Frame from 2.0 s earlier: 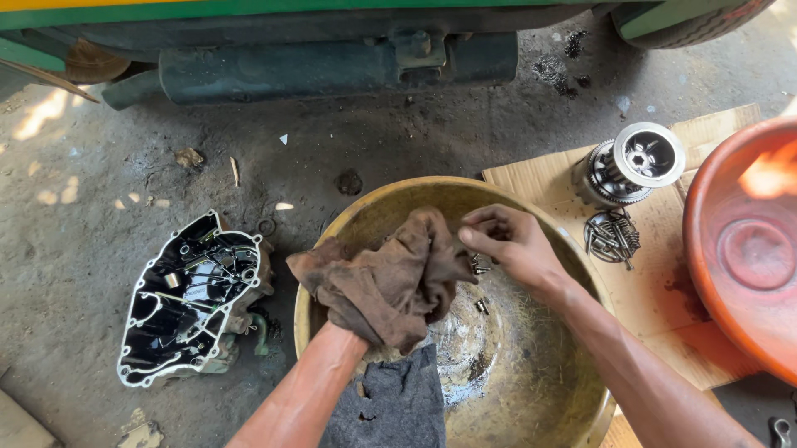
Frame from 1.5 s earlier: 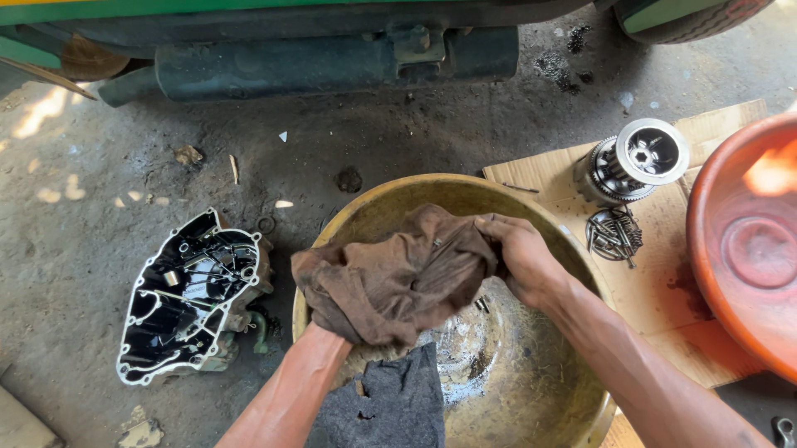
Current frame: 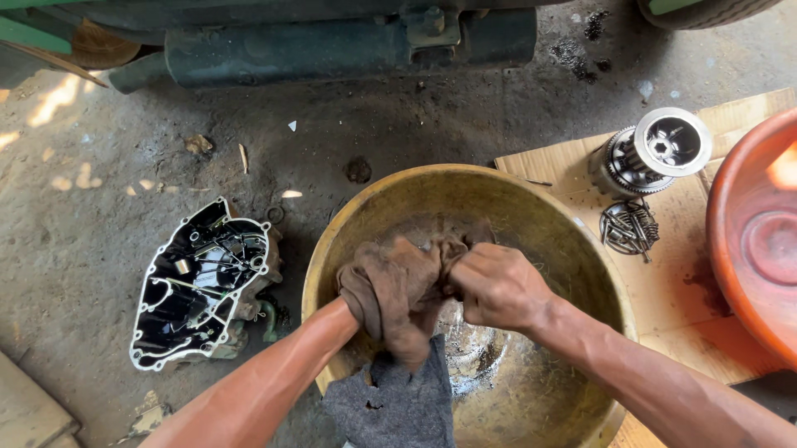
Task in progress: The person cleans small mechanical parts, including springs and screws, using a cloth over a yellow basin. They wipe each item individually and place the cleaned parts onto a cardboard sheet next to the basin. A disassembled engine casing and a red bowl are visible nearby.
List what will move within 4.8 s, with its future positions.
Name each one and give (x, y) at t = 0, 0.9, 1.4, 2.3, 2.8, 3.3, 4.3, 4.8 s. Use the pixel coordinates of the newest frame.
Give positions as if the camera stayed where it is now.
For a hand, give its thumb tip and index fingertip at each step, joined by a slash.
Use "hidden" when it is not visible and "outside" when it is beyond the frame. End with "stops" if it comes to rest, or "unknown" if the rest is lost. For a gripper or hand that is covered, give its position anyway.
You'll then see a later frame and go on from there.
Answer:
brown cloth rag: (396, 289) (390, 277) (378, 288) (391, 285) (385, 287) (383, 285) (362, 259) (362, 235)
long metal bolt: hidden hidden hidden hidden hidden (455, 242) (616, 199) hidden
left hand: (439, 307)/(430, 293) (421, 273)/(417, 227) (425, 287)/(419, 257) (429, 267)/(414, 227) (432, 278)/(427, 257) (434, 300)/(430, 226) (403, 282)/(411, 235) (397, 242)/(385, 203)
right hand: (460, 268)/(462, 272) (468, 251)/(459, 261) (457, 267)/(443, 266) (461, 260)/(454, 264) (457, 254)/(454, 251) (474, 240)/(474, 236) (636, 207)/(627, 218) (624, 215)/(629, 206)

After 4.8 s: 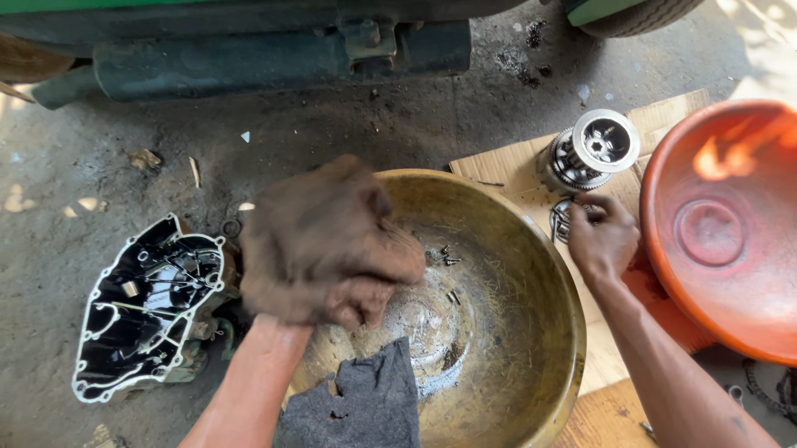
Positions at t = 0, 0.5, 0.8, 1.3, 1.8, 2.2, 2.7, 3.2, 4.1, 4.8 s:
brown cloth rag: (324, 246) (334, 262) (313, 263) (263, 244) (281, 250) (289, 256) (293, 259) (292, 263) (303, 265) (330, 240)
bunch of small screws: (440, 258) (440, 258) (440, 258) (440, 258) (440, 258) (413, 254) hidden hidden hidden hidden
left hand: (360, 251)/(345, 213) (349, 253)/(331, 228) (325, 233)/(302, 208) (290, 207)/(261, 181) (297, 222)/(278, 200) (300, 226)/(281, 205) (303, 230)/(285, 208) (307, 237)/(290, 216) (314, 270)/(300, 250) (339, 262)/(325, 240)
right hand: (575, 210)/(579, 201) (431, 256)/(446, 260) (437, 263)/(443, 260) (441, 275)/(431, 258) (467, 236)/(464, 231) (432, 238)/(431, 242) (412, 250)/(415, 259) (393, 253)/(379, 245) (392, 260)/(387, 258) (418, 268)/(423, 265)

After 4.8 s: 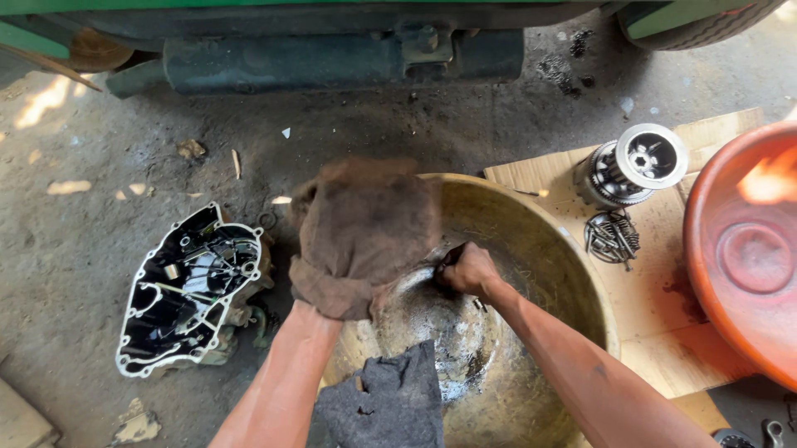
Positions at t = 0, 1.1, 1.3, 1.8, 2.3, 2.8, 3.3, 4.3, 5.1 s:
brown cloth rag: (364, 234) (378, 259) (399, 254) (387, 247) (388, 244) (393, 243) (381, 245) (393, 254) (378, 274)
bunch of small screws: hidden hidden (452, 217) (407, 250) (412, 243) (416, 243) hidden hidden hidden
left hand: (372, 256)/(358, 234) (404, 260)/(392, 237) (428, 257)/(418, 232) (436, 247)/(434, 219) (428, 259)/(405, 213) (439, 250)/(421, 212) (434, 240)/(421, 205) (426, 239)/(427, 227) (377, 220)/(429, 212)
right hand: (445, 268)/(449, 265) (486, 263)/(482, 265) (440, 226)/(436, 215) (443, 211)/(436, 193) (439, 202)/(438, 204) (430, 192)/(437, 194) (417, 216)/(415, 205) (432, 206)/(434, 193) (420, 299)/(396, 243)

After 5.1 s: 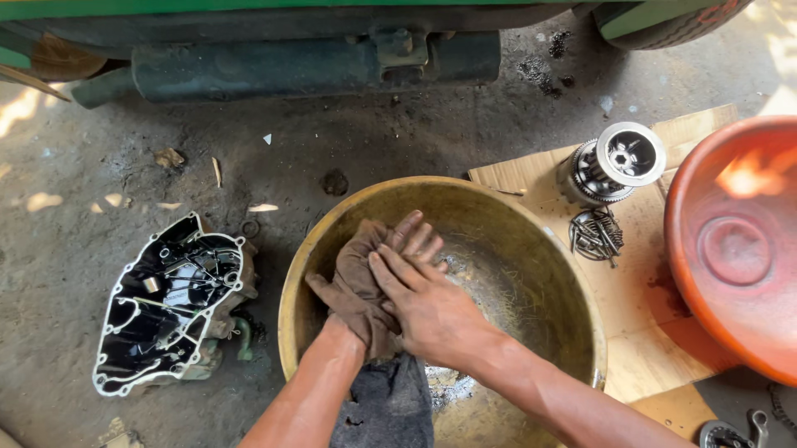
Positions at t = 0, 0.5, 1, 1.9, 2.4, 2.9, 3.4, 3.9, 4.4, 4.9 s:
brown cloth rag: (364, 284) (364, 265) (394, 255) (397, 270) (401, 260) (383, 258) (361, 262) (376, 275) (377, 268) (378, 276)
bunch of small screws: hidden hidden (414, 240) hidden hidden hidden hidden (402, 267) (396, 264) (393, 269)
short dark screw: hidden hidden hidden (458, 300) (458, 300) (458, 300) (465, 281) hidden hidden hidden
left hand: (362, 229)/(414, 220) (373, 222)/(396, 204) (384, 235)/(404, 225) (417, 255)/(418, 246) (418, 258)/(420, 250) (408, 263)/(408, 257) (386, 249)/(383, 246) (419, 270)/(411, 259) (416, 276)/(408, 253) (423, 284)/(407, 246)
right hand: (406, 308)/(381, 252) (405, 284)/(401, 249) (467, 207)/(457, 210) (451, 222)/(442, 221) (467, 216)/(457, 221) (466, 249)/(465, 255) (466, 285)/(466, 278) (434, 223)/(434, 211) (446, 216)/(443, 229) (438, 226)/(438, 239)

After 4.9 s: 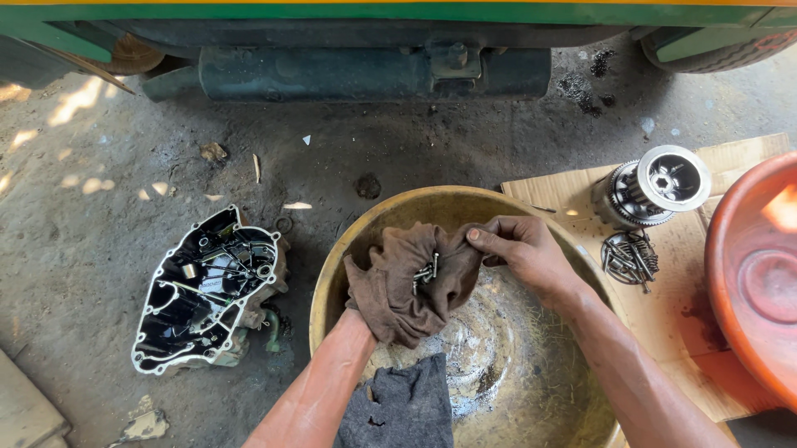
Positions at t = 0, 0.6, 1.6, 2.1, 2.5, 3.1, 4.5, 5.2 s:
bunch of small screws: (426, 273) (425, 271) (440, 280) (441, 280) (432, 277) (433, 274) (431, 278) (431, 280)
left hand: (456, 290)/(442, 251) (454, 290)/(430, 237) (447, 281)/(435, 238) (444, 293)/(427, 253) (439, 297)/(422, 254) (448, 299)/(432, 248) (452, 292)/(442, 234) (438, 311)/(421, 261)
right hand: (474, 234)/(473, 247) (458, 245)/(451, 241) (456, 257)/(455, 256) (459, 256)/(457, 254) (452, 268)/(453, 264) (455, 250)/(450, 251) (481, 248)/(481, 236) (449, 274)/(453, 254)

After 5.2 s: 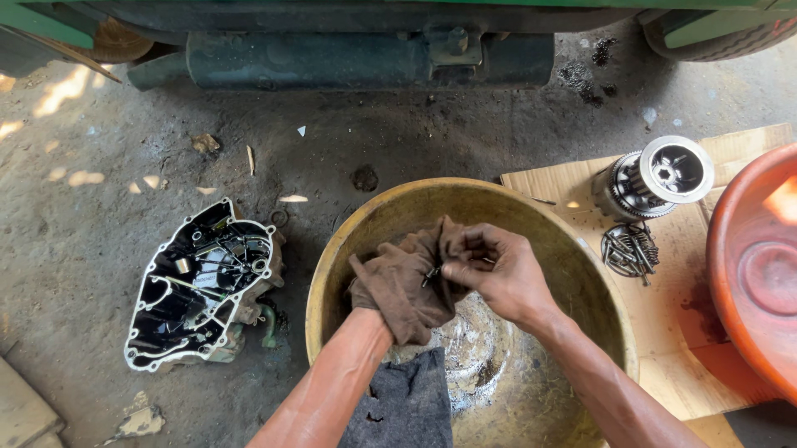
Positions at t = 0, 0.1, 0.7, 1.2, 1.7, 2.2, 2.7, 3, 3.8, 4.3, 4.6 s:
bunch of small screws: (431, 275) (433, 275) (445, 278) (441, 274) (436, 282) (431, 290) (435, 278) (435, 278) (442, 268) (451, 266) (456, 266)
left hand: (438, 306)/(421, 256) (437, 311)/(414, 262) (465, 306)/(450, 264) (454, 292)/(448, 239) (462, 292)/(443, 250) (457, 291)/(438, 256) (447, 303)/(434, 249) (464, 302)/(442, 242) (456, 290)/(440, 238) (466, 284)/(443, 238) (463, 290)/(439, 246)
right hand: (449, 270)/(454, 249) (443, 278)/(449, 253) (449, 257)/(458, 253) (479, 247)/(480, 236) (447, 284)/(452, 244) (442, 276)/(446, 258) (452, 268)/(454, 244) (455, 275)/(453, 239) (469, 269)/(465, 238) (458, 265)/(463, 242) (468, 275)/(471, 244)

